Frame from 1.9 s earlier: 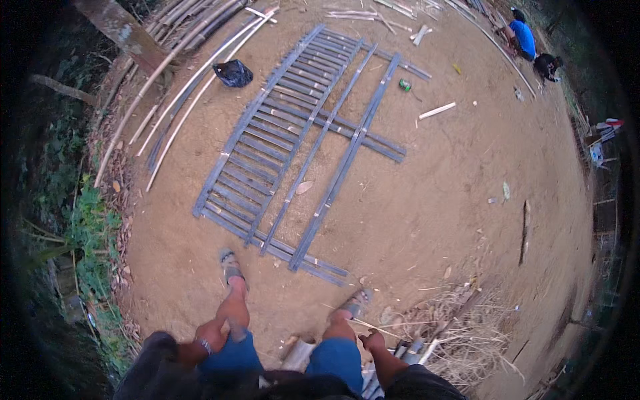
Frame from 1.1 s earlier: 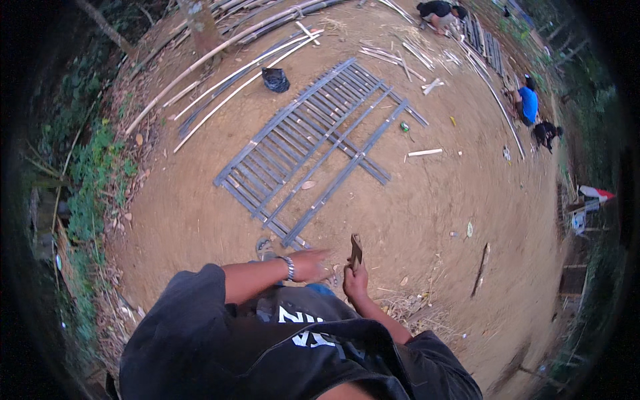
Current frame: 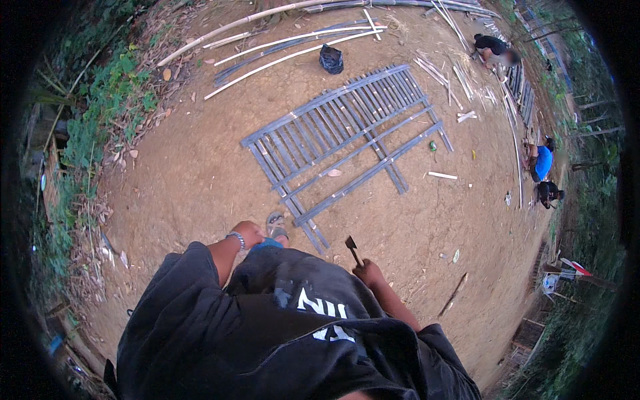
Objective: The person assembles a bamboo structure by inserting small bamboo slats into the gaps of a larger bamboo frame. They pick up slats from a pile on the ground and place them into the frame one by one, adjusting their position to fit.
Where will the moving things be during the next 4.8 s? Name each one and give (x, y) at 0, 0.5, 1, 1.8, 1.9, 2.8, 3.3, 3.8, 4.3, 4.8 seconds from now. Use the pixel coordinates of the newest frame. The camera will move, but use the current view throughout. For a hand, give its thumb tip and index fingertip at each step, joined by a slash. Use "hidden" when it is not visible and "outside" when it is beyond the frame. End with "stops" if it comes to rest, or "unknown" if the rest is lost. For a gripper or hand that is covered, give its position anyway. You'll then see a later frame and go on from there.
small hatchet with wooden handle: (354, 252) (378, 284) (383, 258) (439, 252) (444, 251) (480, 207) (494, 187) (484, 182) (492, 230) (514, 229)
left hand: (261, 243)/(258, 240) (254, 228)/(253, 226) (277, 232)/(273, 229) (412, 248)/(401, 238) (417, 244)/(406, 235) (447, 201)/(432, 202) (462, 207)/(455, 208) (490, 201)/(480, 198) (501, 225)/(496, 219) (525, 228)/(518, 227)
right hand: (353, 269)/(360, 268) (370, 305)/(379, 308) (384, 275)/(389, 276) (440, 273)/(440, 276) (442, 266)/(442, 269) (474, 218)/(472, 217) (496, 198)/(497, 198) (490, 191)/(488, 186) (500, 209)/(492, 211) (520, 215)/(509, 223)

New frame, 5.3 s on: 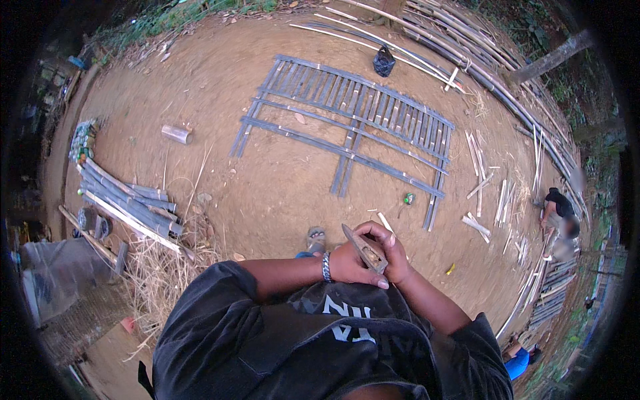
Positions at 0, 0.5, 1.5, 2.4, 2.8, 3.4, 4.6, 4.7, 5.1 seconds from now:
small hatchet with wooden handle: (366, 251) (372, 274) (372, 283) (366, 278) (365, 282) (369, 287) (363, 287) (365, 284) (365, 282)
left hand: (384, 286)/(377, 272) (375, 308)/(374, 291) (374, 312)/(372, 297) (369, 311)/(368, 291) (366, 313)/(366, 295) (367, 316)/(366, 298) (359, 313)/(360, 299) stops
right hand: (393, 234)/(357, 239) (396, 235)/(370, 246) (402, 247)/(366, 251) (388, 256)/(374, 257) (392, 266)/(374, 257) (382, 267)/(374, 255) (384, 271)/(377, 260) stops

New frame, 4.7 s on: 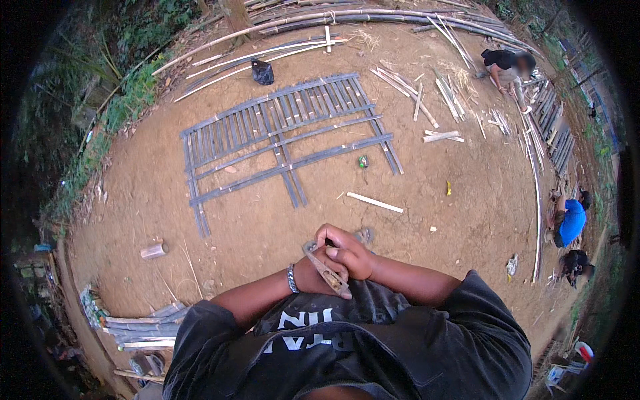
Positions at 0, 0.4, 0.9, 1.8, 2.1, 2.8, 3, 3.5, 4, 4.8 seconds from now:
small hatchet with wooden handle: (329, 274) (330, 271) (312, 270) (311, 233) (290, 249) (388, 195) (445, 176) (533, 212) (532, 215) (513, 219)
left hand: (344, 300)/(336, 289) (344, 298)/(336, 285) (333, 296)/(326, 283) (327, 251)/(321, 246) (298, 268)/(292, 260) (407, 203)/(396, 199) (465, 182)/(455, 175) (535, 221)/(545, 198) (532, 223)/(546, 202) (519, 233)/(516, 217)
right hand: (329, 254)/(323, 246) (330, 251)/(324, 243) (323, 245)/(318, 244) (373, 255)/(379, 252) (414, 282)/(416, 280) (457, 257)/(459, 257) (466, 257)/(467, 259) (530, 225)/(542, 212) (541, 229)/(549, 227) (526, 232)/(524, 235)

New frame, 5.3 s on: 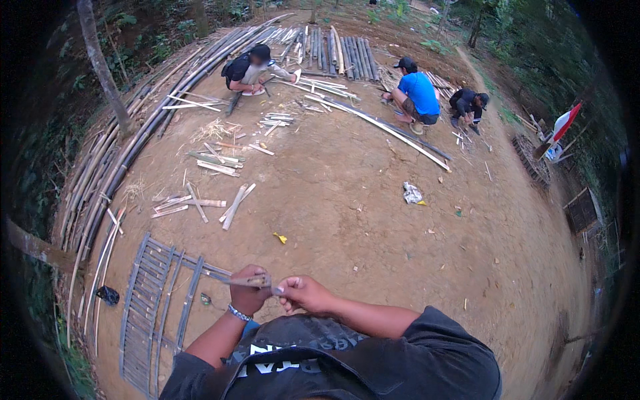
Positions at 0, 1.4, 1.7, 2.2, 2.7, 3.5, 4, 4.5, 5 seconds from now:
small hatchet with wooden handle: (250, 282) (271, 178) (267, 235) (301, 203) (279, 187) (286, 180) (274, 172) (290, 188) (281, 188)
left hand: (281, 287)/(263, 278) (277, 194)/(274, 194) (298, 231)/(294, 234) (319, 209)/(314, 213) (294, 188)/(291, 194) (299, 180)/(302, 183) (287, 173)/(289, 177) (303, 186)/(305, 189) (295, 184)/(296, 188)
right hand: (278, 288)/(278, 295) (364, 168)/(365, 168) (351, 134)/(351, 134) (318, 135)/(316, 137) (308, 120)/(305, 121) (301, 107)/(298, 108) (308, 110)/(308, 112) (308, 116)/(305, 117) (307, 118)/(306, 119)

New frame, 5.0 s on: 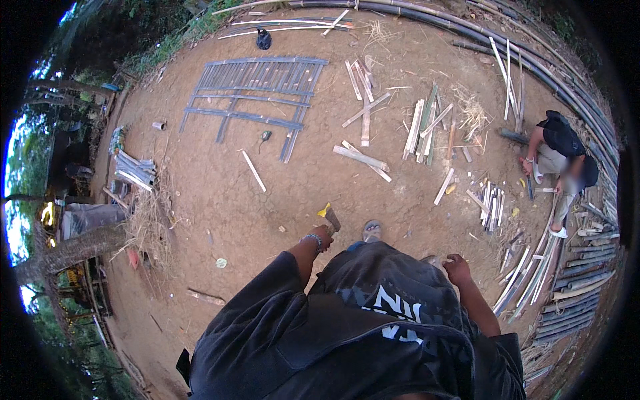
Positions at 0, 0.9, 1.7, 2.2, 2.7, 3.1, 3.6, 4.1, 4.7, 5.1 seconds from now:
small hatchet with wooden handle: (331, 222) (333, 226) (339, 222) (336, 221) (337, 221) (337, 220) (338, 219) (329, 216) (341, 207) (374, 200)
left hand: (333, 239)/(329, 240) (332, 243)/(328, 245) (335, 239)/(331, 240) (332, 237)/(330, 239) (334, 238)/(331, 239) (335, 237)/(331, 238) (335, 237)/(331, 238) (324, 232)/(323, 228) (334, 224)/(333, 218) (367, 219)/(365, 213)
right hand: (443, 264)/(447, 261) (442, 270)/(446, 264) (441, 274)/(445, 270) (442, 268)/(448, 263) (442, 266)/(449, 262) (441, 268)/(447, 263) (442, 268)/(446, 264) (432, 268)/(437, 263) (434, 274)/(439, 270) (456, 281)/(459, 278)

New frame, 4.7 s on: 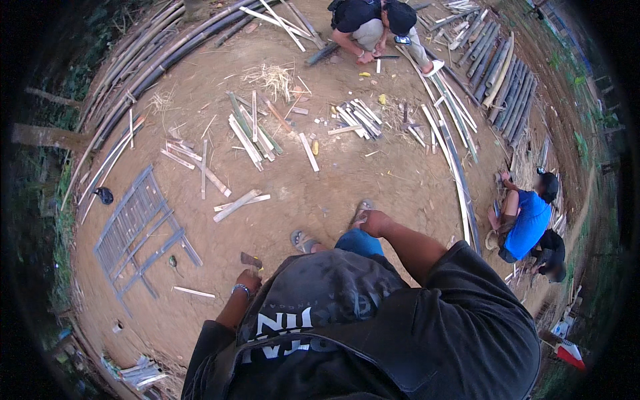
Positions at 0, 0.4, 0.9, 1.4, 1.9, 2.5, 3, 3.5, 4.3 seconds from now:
small hatchet with wooden handle: (251, 263) (260, 236) (305, 163) (311, 156) (313, 160) stops
bunch of short bamboo slats: (362, 118) (362, 118) (362, 118) (362, 118) (362, 117) (365, 121) (364, 120) (390, 86) (358, 125)
left hand: (260, 278)/(255, 275) (270, 253)/(265, 250) (316, 164)/(309, 160) (322, 160)/(317, 157) (326, 164)/(321, 161) stops
right hand: (358, 229)/(362, 220) (385, 208)/(387, 202) (383, 150)/(383, 145) (357, 132)/(353, 127) (358, 131)/(361, 123) (365, 123)/(366, 118) (364, 121)/(363, 118) (384, 94)/(385, 89) (353, 133)/(364, 119)

